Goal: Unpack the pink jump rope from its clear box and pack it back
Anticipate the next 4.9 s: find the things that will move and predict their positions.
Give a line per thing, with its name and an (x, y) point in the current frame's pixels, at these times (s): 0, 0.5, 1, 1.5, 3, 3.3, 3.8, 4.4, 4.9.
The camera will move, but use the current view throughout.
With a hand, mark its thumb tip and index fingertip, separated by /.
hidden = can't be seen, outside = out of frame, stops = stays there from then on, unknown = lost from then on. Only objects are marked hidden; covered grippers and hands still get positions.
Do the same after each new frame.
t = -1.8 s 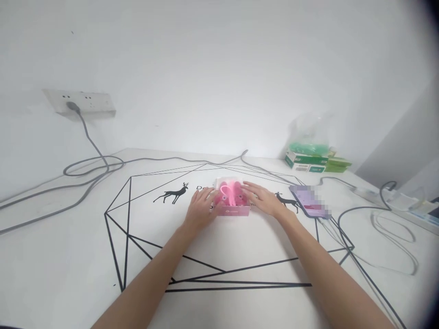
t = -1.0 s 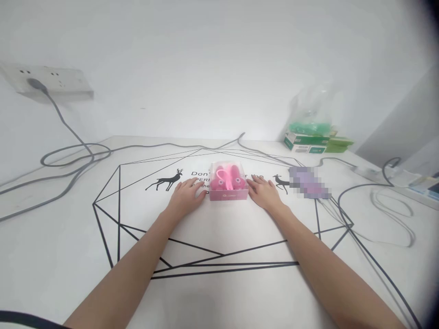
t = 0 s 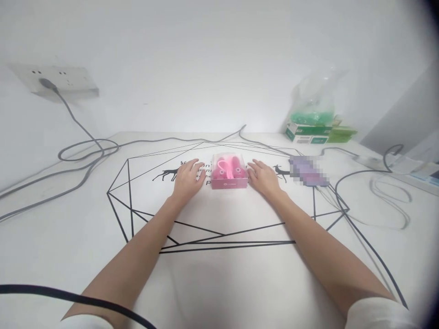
left hand: (205, 171)/(206, 165) (218, 178)/(220, 170) (219, 180)/(223, 175) (211, 176)/(218, 170) (215, 182)/(222, 173) (211, 179)/(219, 172) (220, 180)/(219, 173) (220, 181)/(219, 173) (221, 180)/(221, 161)
right hand: (251, 169)/(248, 164) (236, 172)/(232, 167) (235, 174)/(231, 175) (233, 179)/(228, 178) (241, 175)/(235, 172) (241, 176)/(235, 170) (239, 177)/(232, 173) (238, 178)/(232, 176) (238, 178)/(233, 170)

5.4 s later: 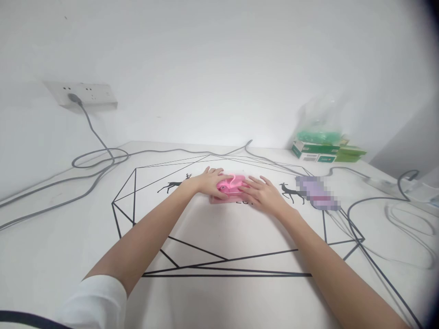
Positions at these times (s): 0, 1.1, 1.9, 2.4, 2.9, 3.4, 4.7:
clear plastic box with pink end: (230, 187) (228, 199) (225, 197) (225, 197) (225, 197) (224, 197) (222, 194)
pink jump rope: (233, 186) (235, 197) (229, 194) (231, 195) (235, 199) (234, 200) (233, 194)
left hand: (227, 199)/(233, 180) (242, 209)/(245, 194) (232, 202)/(231, 184) (236, 201)/(236, 186) (243, 200)/(244, 198) (245, 214)/(244, 213) (246, 214)/(244, 212)
right hand: (246, 195)/(239, 189) (250, 194)/(245, 185) (243, 195)/(236, 183) (245, 197)/(236, 192) (252, 198)/(242, 189) (251, 201)/(243, 191) (247, 188)/(237, 171)

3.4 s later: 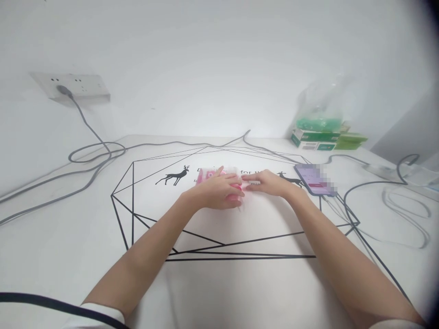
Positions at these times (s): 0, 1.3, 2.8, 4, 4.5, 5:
pink jump rope: (230, 189) (229, 183) (230, 185) (223, 185) stops
left hand: (241, 201)/(239, 201) (241, 202)/(240, 200) (237, 208)/(241, 199) (222, 195)/(223, 174) (222, 195)/(223, 173) unknown
right hand: (247, 189)/(239, 180) (243, 178)/(234, 161) (245, 181)/(239, 172) (234, 183)/(229, 170) (230, 192)/(233, 170) (224, 194)/(223, 173)

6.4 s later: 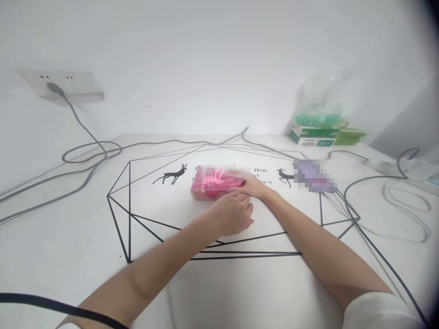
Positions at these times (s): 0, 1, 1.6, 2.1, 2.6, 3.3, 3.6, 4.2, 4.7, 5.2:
pink jump rope: (222, 183) (220, 182) (221, 182) (222, 182) (225, 180) (227, 180) (229, 181) (232, 181) stops
left hand: (253, 221)/(249, 208) (263, 224)/(256, 204) (262, 225)/(257, 205) (263, 224)/(257, 204) (263, 225)/(260, 206) (262, 225)/(261, 208) (263, 225)/(261, 209) (263, 225)/(261, 210) (265, 224)/(264, 208) (266, 224)/(263, 207)
right hand: (229, 190)/(223, 177) (226, 189)/(223, 171) (228, 190)/(222, 175) (231, 189)/(225, 178) (235, 188)/(230, 180) (237, 189)/(231, 181) (239, 189)/(236, 184) (240, 190)/(233, 177) (240, 189)/(234, 184) (241, 190)/(234, 180)

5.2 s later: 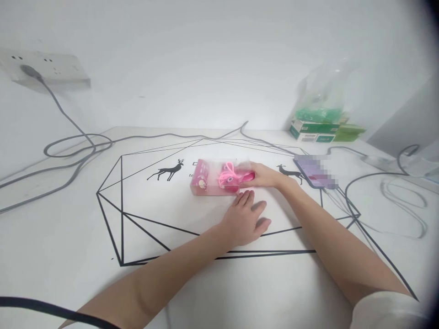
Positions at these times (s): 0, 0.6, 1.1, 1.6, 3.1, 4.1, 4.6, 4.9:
pink jump rope: (234, 176) (239, 177) (239, 177) (242, 177) (245, 174) (259, 153) (254, 150) (245, 152)
left hand: (267, 222)/(264, 204) (266, 221)/(264, 205) (266, 221)/(264, 205) (266, 221)/(264, 205) (274, 221)/(268, 202) (278, 231)/(274, 211) (235, 170)/(236, 153) (246, 158)/(229, 137)
right hand: (241, 187)/(234, 177) (246, 187)/(242, 177) (249, 189)/(241, 174) (256, 186)/(249, 177) (256, 182)/(246, 165) (271, 166)/(260, 143) (262, 163)/(254, 136) (254, 166)/(247, 140)

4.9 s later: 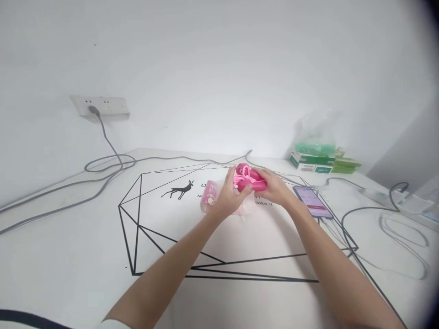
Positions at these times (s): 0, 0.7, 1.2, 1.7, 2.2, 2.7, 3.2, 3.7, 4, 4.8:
pink jump rope: (248, 179) (238, 177) (234, 180) (232, 183) stops
left hand: (249, 185)/(235, 167) (236, 183)/(227, 165) (229, 179)/(224, 160) (227, 180)/(222, 158) (229, 176)/(222, 159) (215, 164)/(224, 162) (215, 164)/(225, 162) (229, 176)/(226, 164) (227, 176)/(226, 162) (226, 176)/(225, 160)
right hand: (256, 191)/(250, 169) (240, 193)/(239, 172) (241, 180)/(238, 182) (237, 187)/(231, 189) (234, 193)/(231, 193) (236, 192)/(234, 191) (235, 195)/(234, 190) (235, 195)/(232, 192) (241, 195)/(233, 193) (240, 200)/(234, 194)

